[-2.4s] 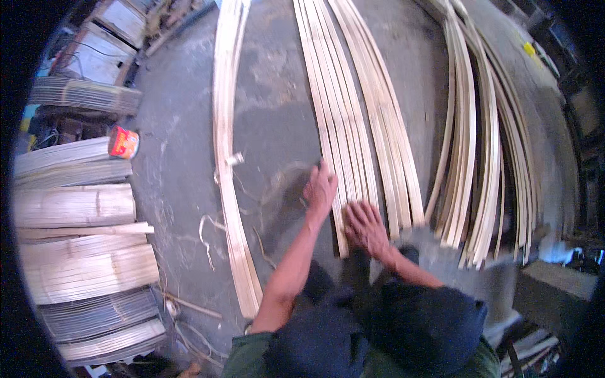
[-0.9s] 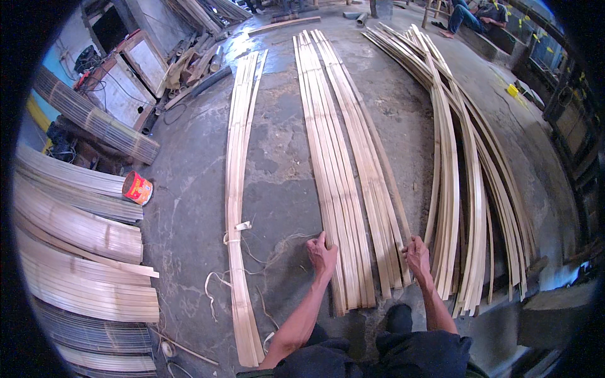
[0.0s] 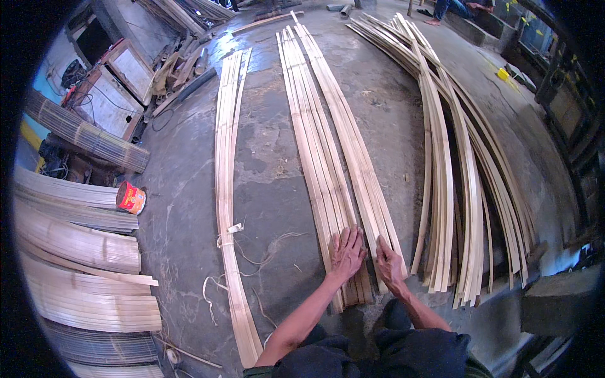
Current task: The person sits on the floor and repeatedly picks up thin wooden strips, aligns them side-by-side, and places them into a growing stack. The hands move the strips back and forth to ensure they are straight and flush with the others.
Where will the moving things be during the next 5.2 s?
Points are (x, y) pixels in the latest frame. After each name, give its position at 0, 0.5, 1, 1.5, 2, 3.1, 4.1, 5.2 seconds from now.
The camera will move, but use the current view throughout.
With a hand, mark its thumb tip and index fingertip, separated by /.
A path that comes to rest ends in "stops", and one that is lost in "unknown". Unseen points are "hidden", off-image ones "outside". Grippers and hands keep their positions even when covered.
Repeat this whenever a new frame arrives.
long thin bamboo strip: (346, 137) (343, 152) (343, 160) (346, 162) (338, 153) (334, 148) (338, 154) (336, 155)
left hand: (365, 251)/(360, 229) (361, 247)/(355, 228) (358, 246)/(352, 226) (359, 246)/(353, 224) (360, 244)/(347, 227) (359, 226)/(350, 217) (360, 230)/(355, 222) (360, 234)/(357, 230)
right hand: (379, 248)/(382, 236) (372, 256)/(372, 244) (373, 255)/(374, 243) (369, 259)/(371, 244) (369, 263)/(373, 246) (383, 253)/(385, 238) (377, 254)/(378, 243) (376, 258)/(377, 244)

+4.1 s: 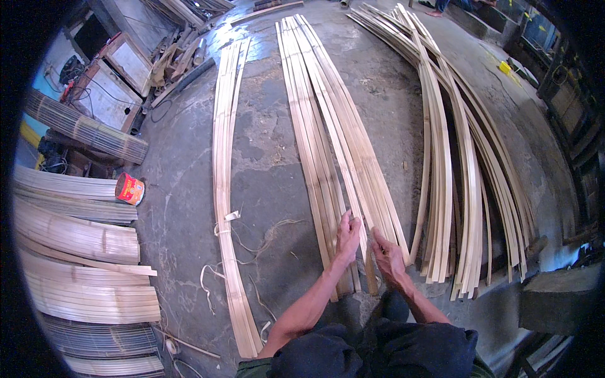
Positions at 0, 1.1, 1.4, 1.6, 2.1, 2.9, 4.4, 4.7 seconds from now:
long thin bamboo strip: hidden hidden hidden hidden (354, 151) (353, 142) (355, 132) (341, 137)
long thin bamboo strip: hidden hidden hidden hidden hidden (369, 140) (374, 128) (379, 128)
left hand: (357, 218)/(352, 210) (357, 222)/(354, 218) (357, 231)/(346, 227) (356, 229)/(350, 212) (360, 233)/(355, 213) (376, 225)/(367, 207) (377, 215)/(369, 213) (368, 221)/(362, 212)
right hand: (374, 242)/(376, 232) (373, 246)/(374, 232) (368, 248)/(370, 234) (366, 250)/(368, 233) (365, 253)/(366, 235) (382, 251)/(399, 220) (403, 239)/(409, 223) (404, 240)/(409, 222)

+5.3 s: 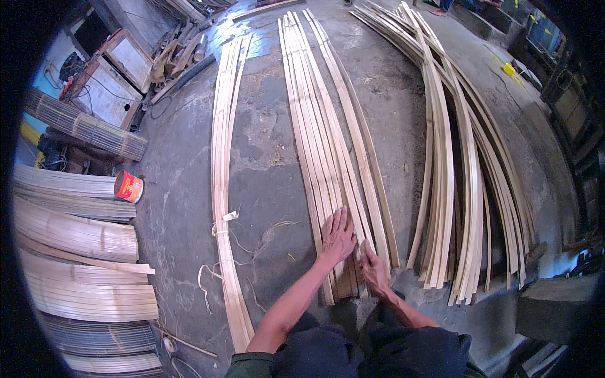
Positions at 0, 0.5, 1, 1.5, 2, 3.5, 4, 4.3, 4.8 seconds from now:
row of pale bamboo strips: (317, 142) (319, 148) (321, 155) (321, 148) (323, 150) (329, 180) (329, 173) (328, 176) (331, 179)
long thin bamboo strip: (344, 142) (347, 149) (352, 159) (351, 147) (346, 150) (355, 184) (353, 175) (353, 177) (354, 182)
right hand: (363, 256)/(366, 239) (367, 262)/(368, 246) (363, 265)/(369, 244) (379, 258)/(385, 242) (373, 259)/(376, 243) (371, 299)/(373, 268) (371, 296)/(373, 266) (372, 293)/(374, 265) (371, 290)/(373, 268)

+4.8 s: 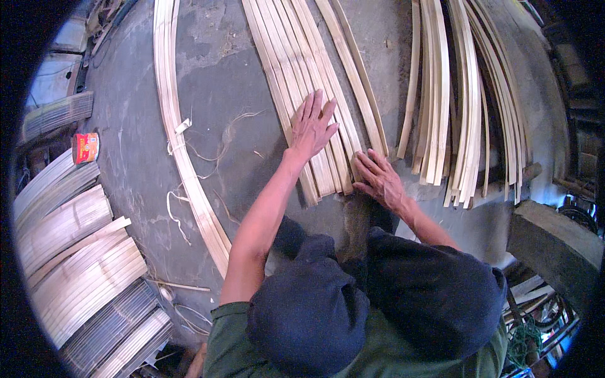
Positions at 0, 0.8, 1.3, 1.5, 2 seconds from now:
row of pale bamboo strips: (296, 59) (288, 48) (295, 58) (297, 62) (294, 58)
long thin bamboo strip: (325, 59) (319, 43) (325, 53) (326, 59) (324, 54)
left hand: (336, 125)/(334, 100) (296, 124)/(272, 112) (291, 132)/(280, 129) stops
right hand: (357, 185)/(357, 159) (357, 162)/(354, 146) (367, 155)/(366, 141) stops

